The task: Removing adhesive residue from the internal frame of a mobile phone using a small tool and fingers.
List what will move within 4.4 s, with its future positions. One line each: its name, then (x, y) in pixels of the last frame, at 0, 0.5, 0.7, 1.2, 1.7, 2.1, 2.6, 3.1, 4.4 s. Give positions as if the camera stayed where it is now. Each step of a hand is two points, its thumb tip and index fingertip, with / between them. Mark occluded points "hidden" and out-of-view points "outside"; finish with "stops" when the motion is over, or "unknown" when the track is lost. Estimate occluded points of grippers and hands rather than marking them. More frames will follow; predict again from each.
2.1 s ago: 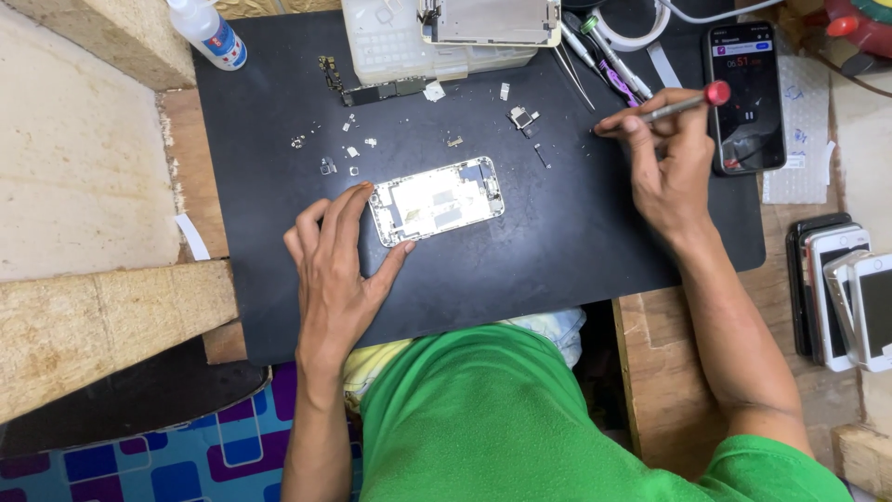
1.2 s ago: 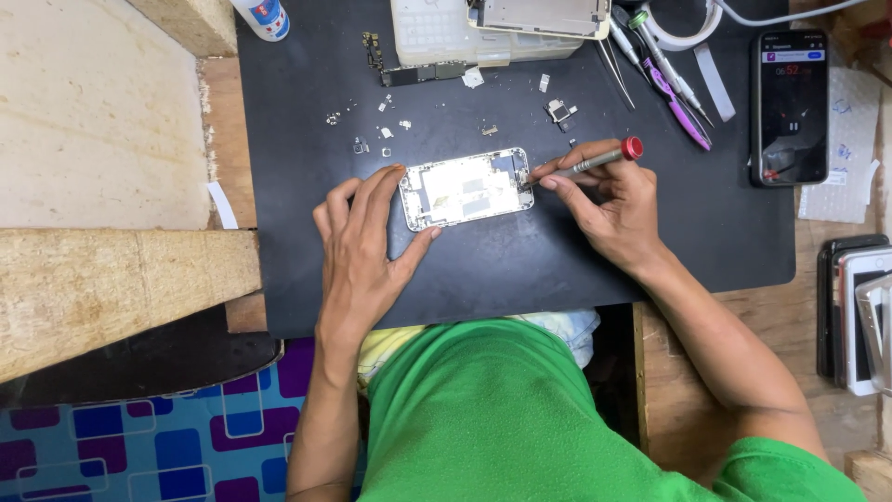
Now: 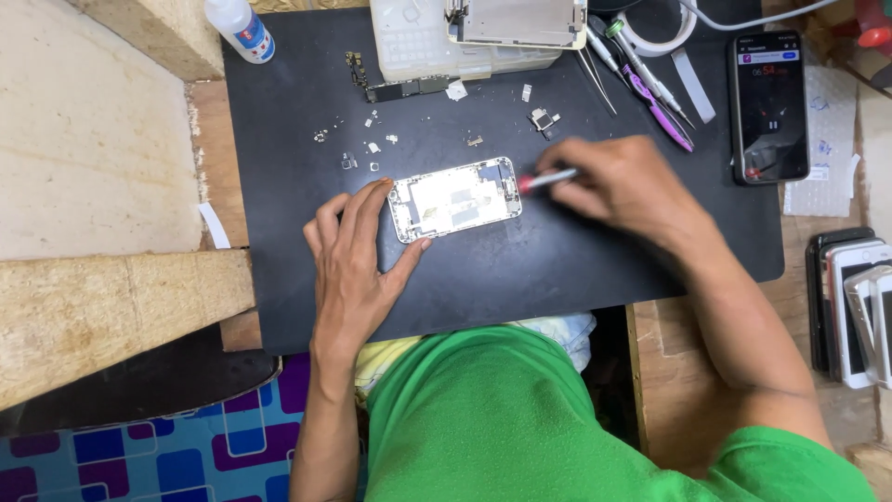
red-capped precision screwdriver: (549, 179) (621, 129) (627, 131) (650, 128) (609, 143) (602, 151) (596, 151) (592, 159) (573, 234)
right hand: (545, 188)/(546, 172) (627, 138)/(614, 124) (634, 139)/(619, 126) (629, 132)/(631, 131) (591, 165)/(603, 153) (574, 164)/(594, 153) (573, 158)/(594, 142) (568, 167)/(593, 146) (530, 223)/(561, 226)

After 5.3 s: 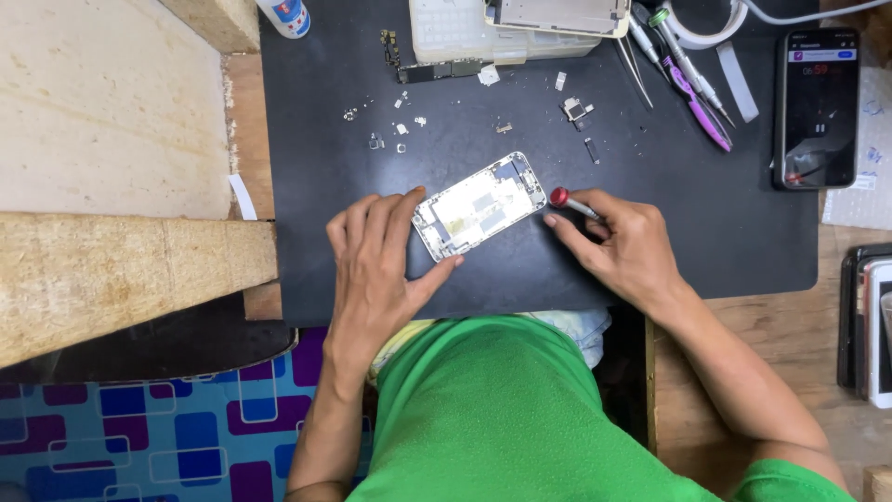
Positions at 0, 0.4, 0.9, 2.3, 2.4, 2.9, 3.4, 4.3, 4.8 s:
red-capped precision screwdriver: (576, 205) (550, 188) (536, 170) (512, 182) (513, 179) (619, 143) (724, 84) (714, 90) (714, 90)
left hand: (460, 262)/(421, 194) (479, 292)/(431, 226) (454, 239)/(446, 196) (458, 182)/(452, 184) (461, 182)/(454, 183) (446, 190)/(466, 184) (466, 183)/(462, 185) (462, 172)/(466, 172) (465, 166)/(469, 165)
right hand: (554, 217)/(559, 205) (537, 197)/(538, 179) (530, 176)/(522, 163) (515, 184)/(513, 167) (516, 181)/(516, 164) (628, 161)/(625, 142) (727, 95)/(725, 85) (539, 178)/(539, 167) (472, 181)/(481, 170)

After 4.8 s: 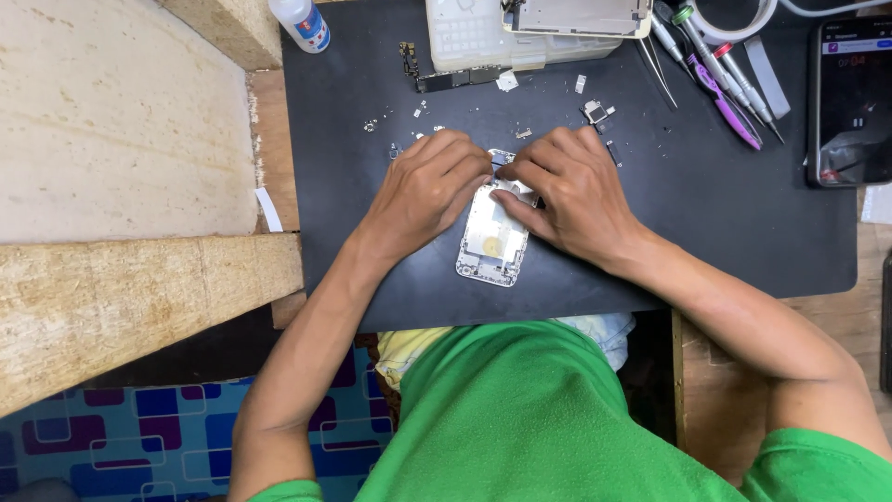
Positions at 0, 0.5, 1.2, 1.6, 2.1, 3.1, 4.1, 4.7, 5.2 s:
left hand: (487, 172)/(492, 170) (482, 176)/(487, 172) (479, 172)/(491, 176) (483, 166)/(492, 169) (479, 167)/(492, 160) stops
right hand: (495, 187)/(504, 176) (492, 183)/(499, 176) (499, 185)/(506, 174) (493, 184)/(503, 171) (490, 177)/(503, 174) (494, 181)/(505, 166) (506, 171)/(507, 163) (518, 174)/(524, 160) (524, 176)/(528, 158)

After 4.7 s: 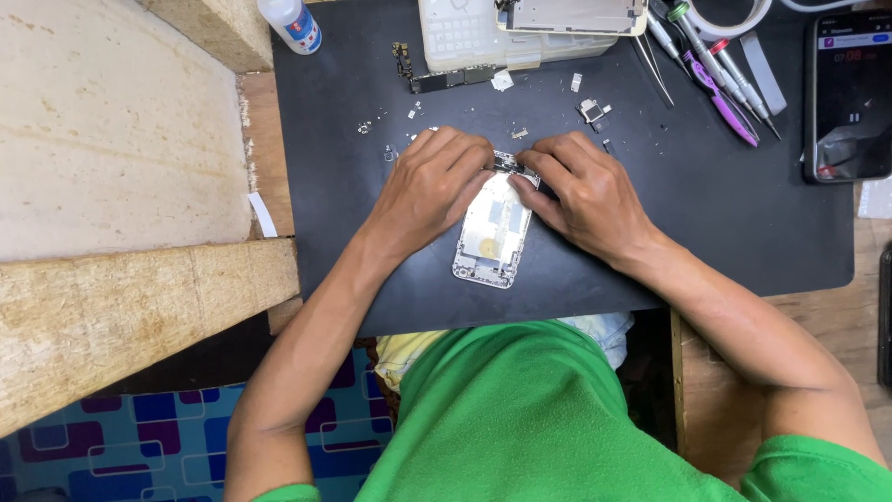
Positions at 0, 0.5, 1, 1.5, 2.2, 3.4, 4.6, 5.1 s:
silver phone housing frame: (495, 222) (497, 221) (497, 221) (499, 219) (499, 219) (500, 222) (517, 217) (544, 223)
left hand: (489, 169)/(492, 168) (486, 173)/(493, 162) (485, 176)/(494, 153) (486, 178)/(493, 157) (495, 186)/(496, 162) (498, 176)/(484, 159) (528, 256)/(480, 192) (517, 269)/(535, 191)
right hand: (514, 176)/(520, 161) (520, 178)/(524, 160) (526, 183)/(531, 164) (535, 184)/(543, 161) (541, 185)/(543, 185) unknown

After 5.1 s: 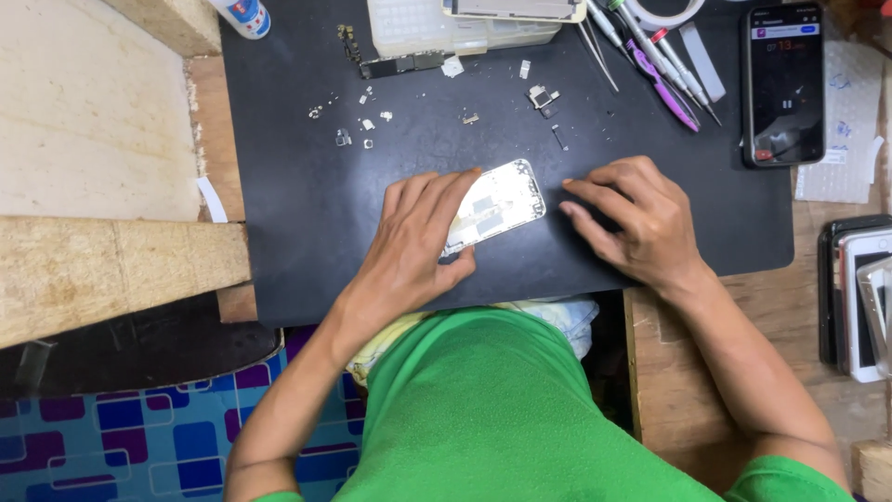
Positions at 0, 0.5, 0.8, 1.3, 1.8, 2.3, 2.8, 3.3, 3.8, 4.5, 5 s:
silver phone housing frame: (491, 205) (472, 205) (469, 202) (471, 200) (476, 195) (472, 200) (471, 200) (471, 198) (479, 199) (477, 198) (471, 198)
red-capped precision screwdriver: (682, 72) (682, 72) (682, 72) (682, 72) (682, 72) (682, 72) (682, 72) (682, 72) (682, 72) (678, 63) (740, 110)
left hand: (467, 252)/(479, 172) (441, 249)/(411, 162) (438, 242)/(409, 161) (437, 241)/(409, 164) (439, 237)/(407, 170) (437, 242)/(405, 171) (439, 239)/(413, 191) (438, 236)/(416, 196) (446, 236)/(421, 199) (445, 236)/(421, 195) (442, 238)/(416, 192)
right hand: (568, 199)/(569, 188) (508, 223)/(510, 167) (508, 225)/(510, 170) (519, 222)/(522, 188) (525, 214)/(529, 186) (523, 218)/(527, 191) (523, 220)/(525, 191) (555, 201)/(558, 166) (678, 81)/(697, 61) (666, 78)/(681, 72) (755, 102)/(763, 102)

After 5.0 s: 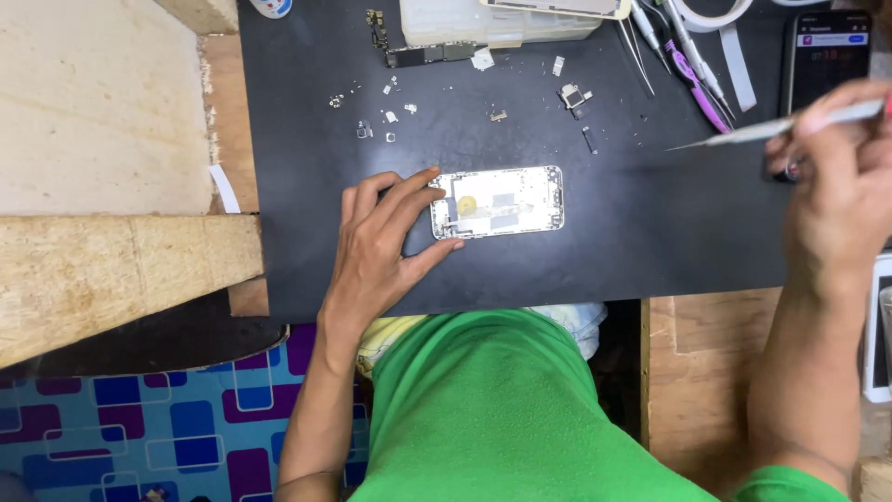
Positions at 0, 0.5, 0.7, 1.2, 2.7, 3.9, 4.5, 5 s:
silver phone housing frame: (496, 202) (501, 214) (498, 215) (499, 220) (511, 211) stops
red-capped precision screwdriver: (787, 127) (619, 228) (623, 228) (615, 223) (566, 215) (558, 209) stops
left hand: (463, 241)/(439, 193) (478, 262)/(437, 217) (480, 264)/(437, 220) (485, 272)/(441, 218) (499, 229)/(480, 183) (486, 215)/(486, 185) stops
right hand: (799, 117)/(807, 117) (639, 234)/(628, 222) (642, 236)/(623, 216) (626, 232)/(614, 219) (542, 209)/(545, 202) (538, 202)/(539, 201) (537, 204)/(545, 195) (538, 204)/(543, 189)

